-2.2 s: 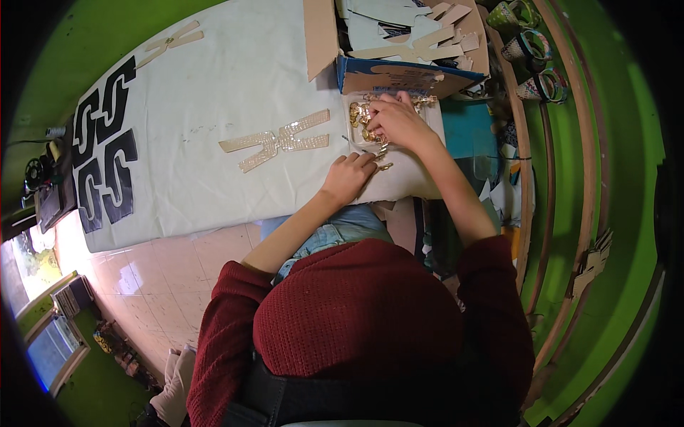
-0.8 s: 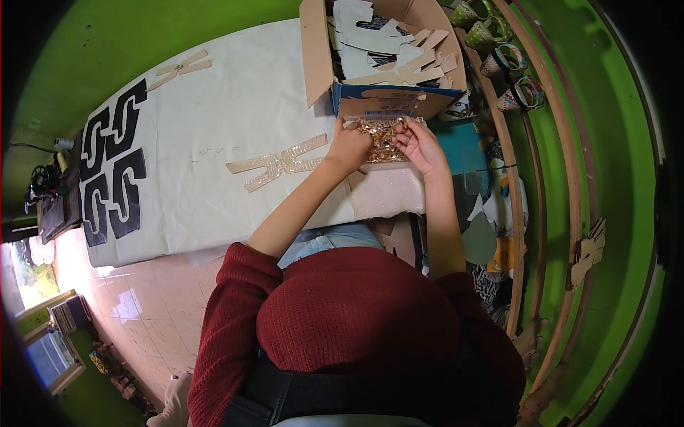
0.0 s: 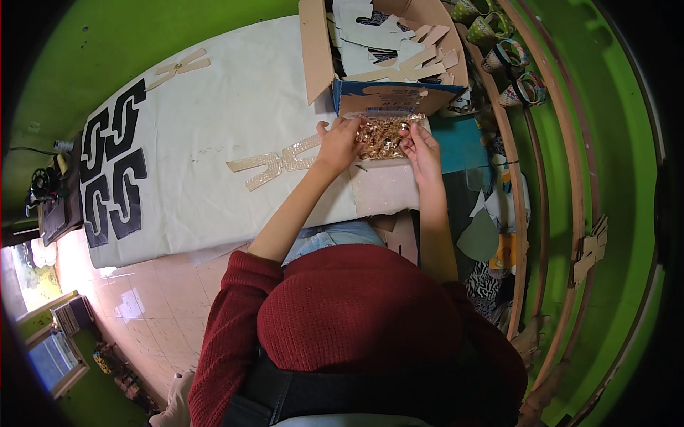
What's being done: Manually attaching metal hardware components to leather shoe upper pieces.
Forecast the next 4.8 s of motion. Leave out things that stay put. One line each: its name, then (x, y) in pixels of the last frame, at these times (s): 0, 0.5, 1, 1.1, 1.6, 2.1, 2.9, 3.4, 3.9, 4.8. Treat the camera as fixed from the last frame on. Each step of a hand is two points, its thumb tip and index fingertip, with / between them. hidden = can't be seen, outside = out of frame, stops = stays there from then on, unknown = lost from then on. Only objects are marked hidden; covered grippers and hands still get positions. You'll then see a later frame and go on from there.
oval gold metal ornament: (405, 126) (320, 163) (292, 174) (291, 172) stops
left hand: (363, 147)/(362, 123) (264, 166)/(260, 155) (275, 167)/(266, 147) (278, 171)/(274, 158) (284, 168)/(280, 162) (284, 169)/(281, 162) (280, 173)/(276, 150) (280, 176)/(284, 160) (281, 174)/(285, 163) (285, 178)/(284, 166)
right hand: (413, 125)/(405, 125) (323, 167)/(321, 161) (294, 179)/(295, 173) (295, 177)/(295, 170) (291, 167)/(292, 161) (292, 168)/(290, 161) (296, 171)/(295, 165) stops

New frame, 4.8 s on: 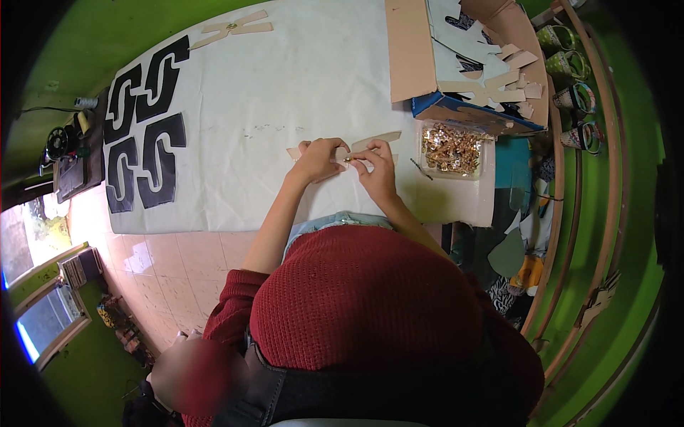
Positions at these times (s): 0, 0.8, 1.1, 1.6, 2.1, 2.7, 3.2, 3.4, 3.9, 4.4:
beige rhinestone X-shaped shoe upper: (346, 153) (346, 157) (349, 160) (349, 154) (341, 143) (344, 117) (336, 112) (336, 112) (340, 127) (340, 133)
left hand: (345, 168)/(345, 155) (345, 169)/(347, 158) (343, 167)/(346, 162) (341, 158)/(344, 153) (320, 150)/(335, 142) (342, 126)/(327, 102) (327, 123)/(325, 117) (322, 115)/(327, 107) (332, 130)/(335, 123) (338, 138)/(338, 129)
right hand: (354, 164)/(357, 158) (354, 163)/(357, 153) (357, 164)/(357, 153) (359, 156)/(358, 155) (354, 146)/(350, 140) (367, 120)/(359, 115) (352, 140)/(345, 128) (349, 125)/(347, 108) (347, 136)/(347, 122) (350, 134)/(351, 123)

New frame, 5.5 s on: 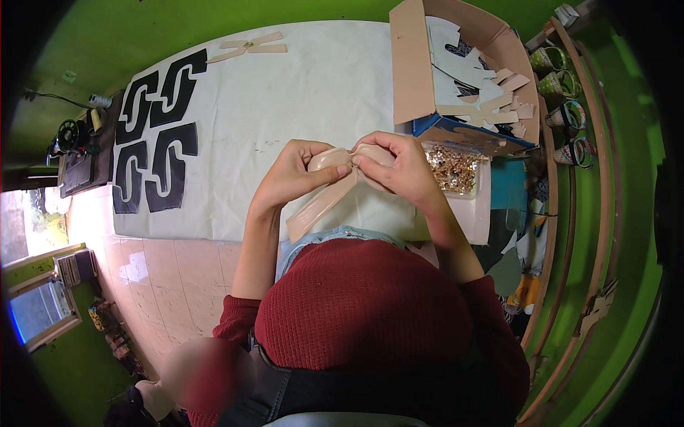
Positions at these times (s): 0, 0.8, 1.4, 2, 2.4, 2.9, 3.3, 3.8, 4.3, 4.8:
beige rhinestone X-shaped shoe upper: (348, 160) (348, 166) (348, 181) (312, 168) (251, 160) (215, 123) (232, 68) (241, 61) (240, 62) (236, 65)
oval gold metal ornament: hidden hidden hidden hidden (263, 157) (220, 121) (237, 68) (244, 63) (244, 63) (239, 67)
left hand: (349, 171)/(347, 166) (340, 171)/(344, 164) (342, 178)/(344, 175) (311, 147)/(322, 150) (178, 138)/(252, 124) (222, 124)/(226, 120) (225, 78)/(223, 73) (236, 77)/(235, 73) (234, 77)/(236, 72) (231, 83)/(234, 77)
right hand: (357, 159)/(357, 150) (355, 169)/(358, 154) (362, 172)/(359, 161) (345, 154)/(329, 141) (289, 145)/(293, 147) (268, 110)/(271, 110) (279, 57)/(283, 56) (285, 58)/(294, 54) (284, 59)/(292, 55) (282, 64)/(288, 59)

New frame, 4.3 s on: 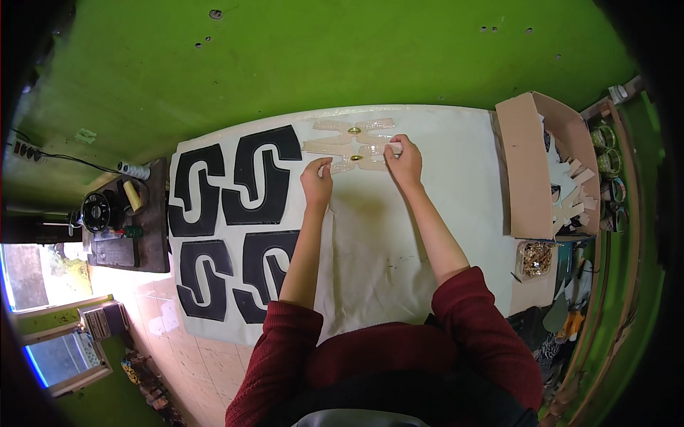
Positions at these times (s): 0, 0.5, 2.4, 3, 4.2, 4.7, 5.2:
beige rhinestone X-shaped shoe upper: hidden hidden hidden hidden (543, 202) (564, 201) (521, 257)
left hand: (327, 163)/(328, 156) (326, 171)/(329, 164) (356, 178)/(350, 154) (361, 187)/(355, 158) (546, 217)/(538, 197) (559, 204)/(559, 195) (521, 266)/(522, 243)
right hand: (386, 146)/(394, 140) (386, 153)/(391, 147) (363, 174)/(365, 153) (416, 212)/(415, 198) (547, 204)/(541, 190) (576, 202)/(575, 198) (552, 256)/(546, 249)

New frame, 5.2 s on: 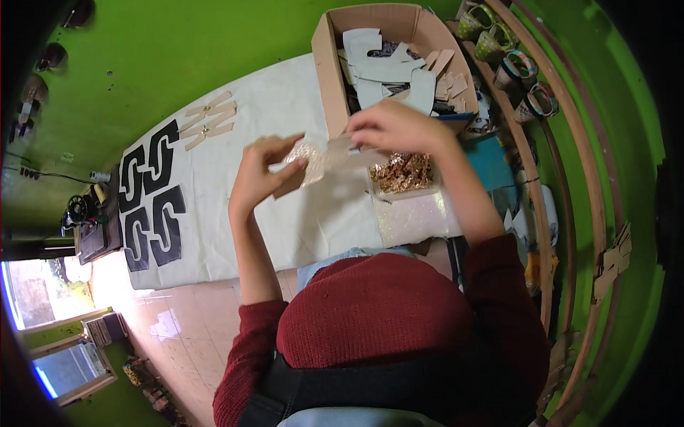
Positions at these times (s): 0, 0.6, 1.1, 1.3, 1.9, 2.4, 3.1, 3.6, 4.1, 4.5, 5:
beige rhinestone X-shaped shoe upper: (324, 156) (312, 206) stops
left hand: (303, 160)/(301, 137) (301, 208)/(297, 198) (341, 208)/(345, 200) (355, 203)/(362, 196) (388, 196)/(400, 183) (387, 182)/(392, 171) (389, 191)/(388, 184) (407, 195)/(410, 162) (397, 183)/(402, 172) (395, 184)/(397, 173) (411, 193)/(405, 157)
right hand: (356, 141)/(353, 138) (357, 185)/(351, 182) (407, 164)/(401, 161) (422, 162)/(416, 157) (437, 184)/(429, 179) (428, 178)/(425, 172) (419, 179)/(415, 156) (415, 186)/(412, 162) (423, 186)/(419, 162) (425, 179)/(423, 168) (410, 176)/(408, 166)

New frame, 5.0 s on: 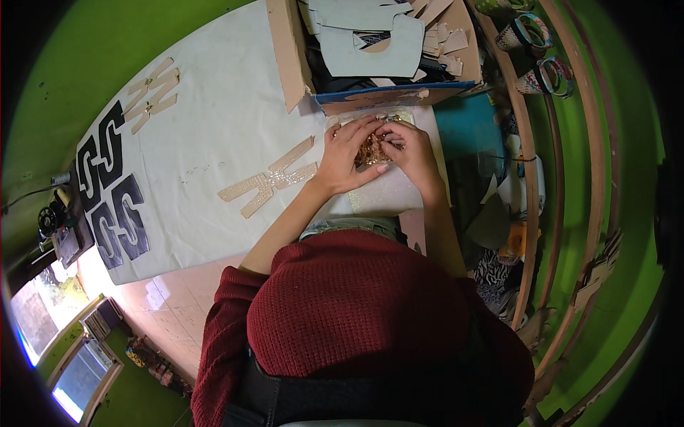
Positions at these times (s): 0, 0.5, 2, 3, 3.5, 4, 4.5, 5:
small gold metal ornament: hidden hidden hidden hidden hidden hidden (405, 124) (374, 144)
left hand: (384, 166)/(378, 123) (375, 148)/(374, 135) (363, 163)/(363, 149) (364, 162)/(362, 145) (361, 162)/(360, 145) (366, 160)/(362, 143) (390, 152)/(383, 128) (366, 157)/(366, 141)
right hand: (383, 143)/(381, 131) (407, 150)/(406, 137) (387, 134)/(391, 123) (395, 143)/(399, 139) (398, 145)/(402, 144) (401, 130)/(401, 120) (409, 128)/(407, 123) (380, 149)/(375, 139)

